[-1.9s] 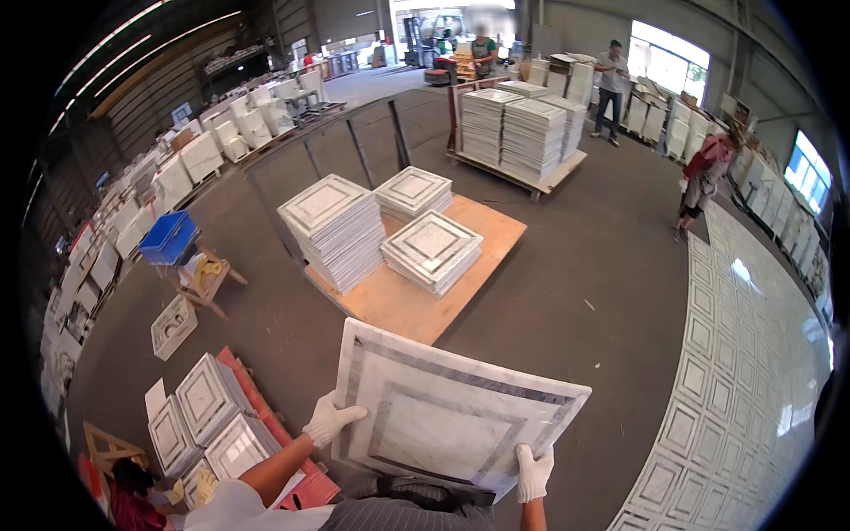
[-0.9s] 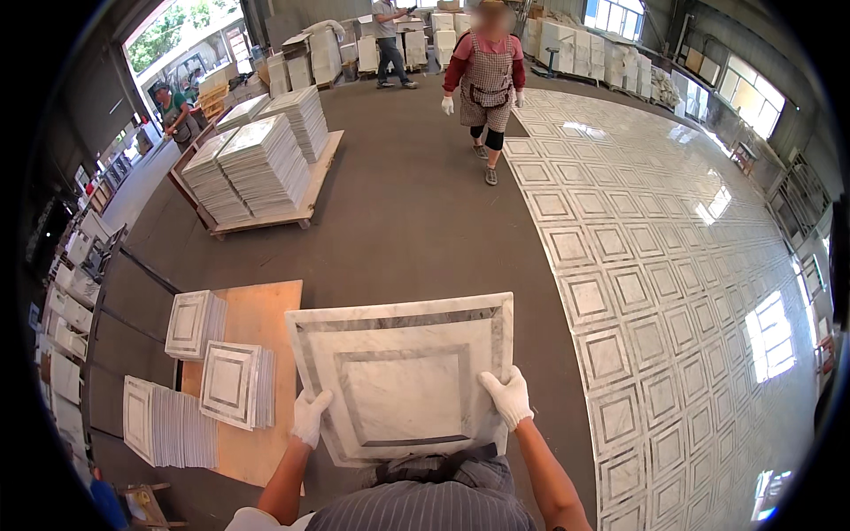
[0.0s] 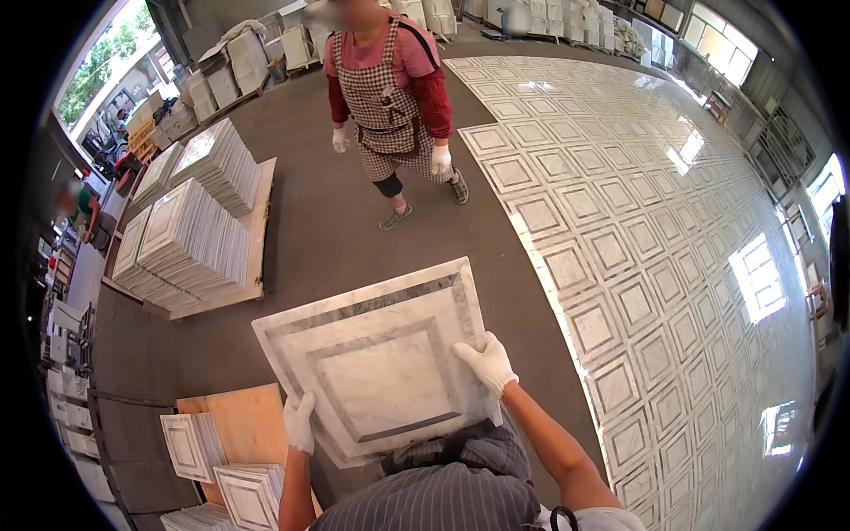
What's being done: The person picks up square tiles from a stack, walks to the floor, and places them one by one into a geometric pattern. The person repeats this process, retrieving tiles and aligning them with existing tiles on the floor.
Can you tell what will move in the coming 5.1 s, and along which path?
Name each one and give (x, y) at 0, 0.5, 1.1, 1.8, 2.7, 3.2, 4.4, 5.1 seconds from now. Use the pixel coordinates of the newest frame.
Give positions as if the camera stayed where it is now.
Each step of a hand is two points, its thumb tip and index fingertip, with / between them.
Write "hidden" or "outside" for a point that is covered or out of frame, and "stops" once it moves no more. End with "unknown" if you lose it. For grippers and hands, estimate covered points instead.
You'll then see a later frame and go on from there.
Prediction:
white marble tile with gray square borders: (379, 372) (489, 171) (453, 76) (434, 32) (437, 12) (464, 7) (475, 62) (479, 95)
left hand: (310, 396)/(308, 385) (386, 248)/(380, 246) (394, 137)/(390, 141) (390, 79)/(388, 85) (397, 47)/(397, 48) (428, 30)/(426, 31) (458, 75)/(455, 77) (460, 103)/(457, 105)
right hand: (456, 346)/(472, 344) (521, 227)/(528, 233) (495, 133)/(499, 140) (465, 77)/(467, 82) (452, 47)/(458, 54) (473, 47)/(472, 52) (470, 93)/(468, 102) (472, 124)/(471, 131)

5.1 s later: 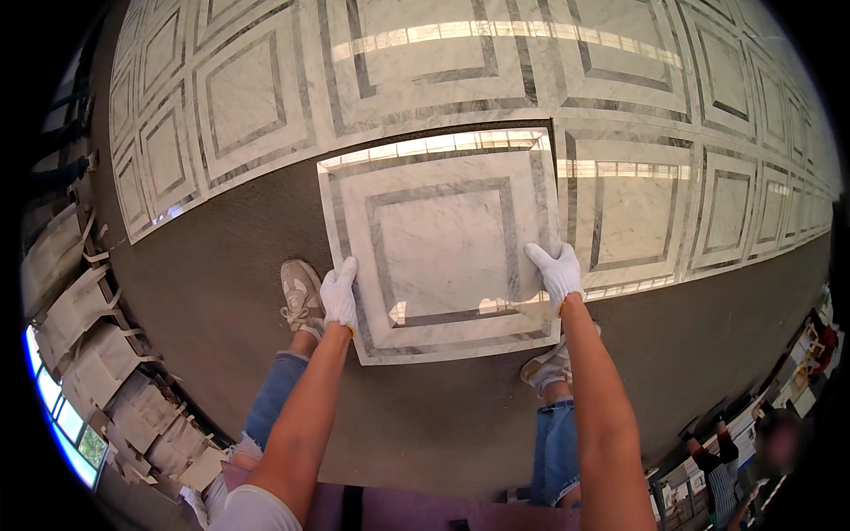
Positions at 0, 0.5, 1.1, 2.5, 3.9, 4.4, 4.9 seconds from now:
white marble tile with gray square borders: (442, 247) (451, 234) (451, 229) (449, 229) (493, 334) stops
left hand: (350, 260)/(354, 268) (363, 240)/(365, 254) (369, 241)/(361, 254) (383, 239)/(355, 220) outside outside (711, 524)/(704, 516)
right hand: (529, 247)/(544, 247) (533, 231)/(547, 235) (579, 243)/(575, 252) (518, 289)/(532, 282) (587, 523)/(581, 512) outside outside/(625, 526)

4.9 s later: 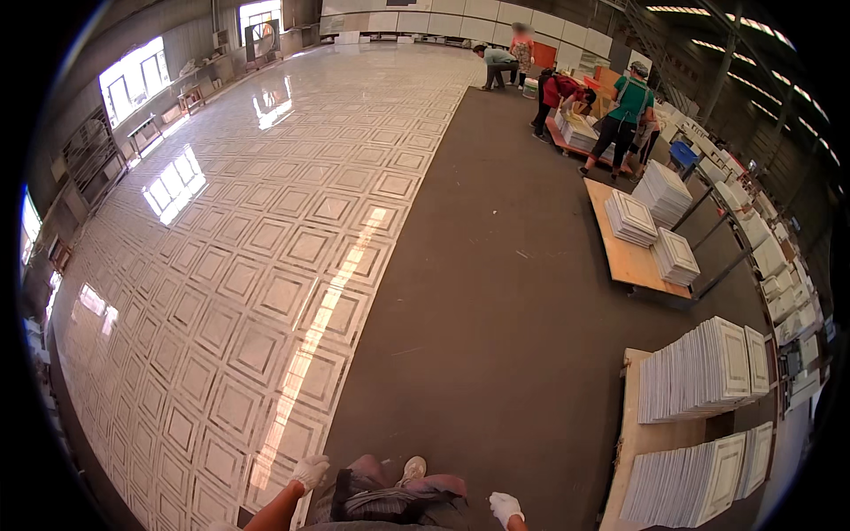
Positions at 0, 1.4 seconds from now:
left hand: (327, 465)/(332, 468) (476, 220)/(475, 222)
right hand: (491, 497)/(490, 494) (559, 285)/(558, 291)

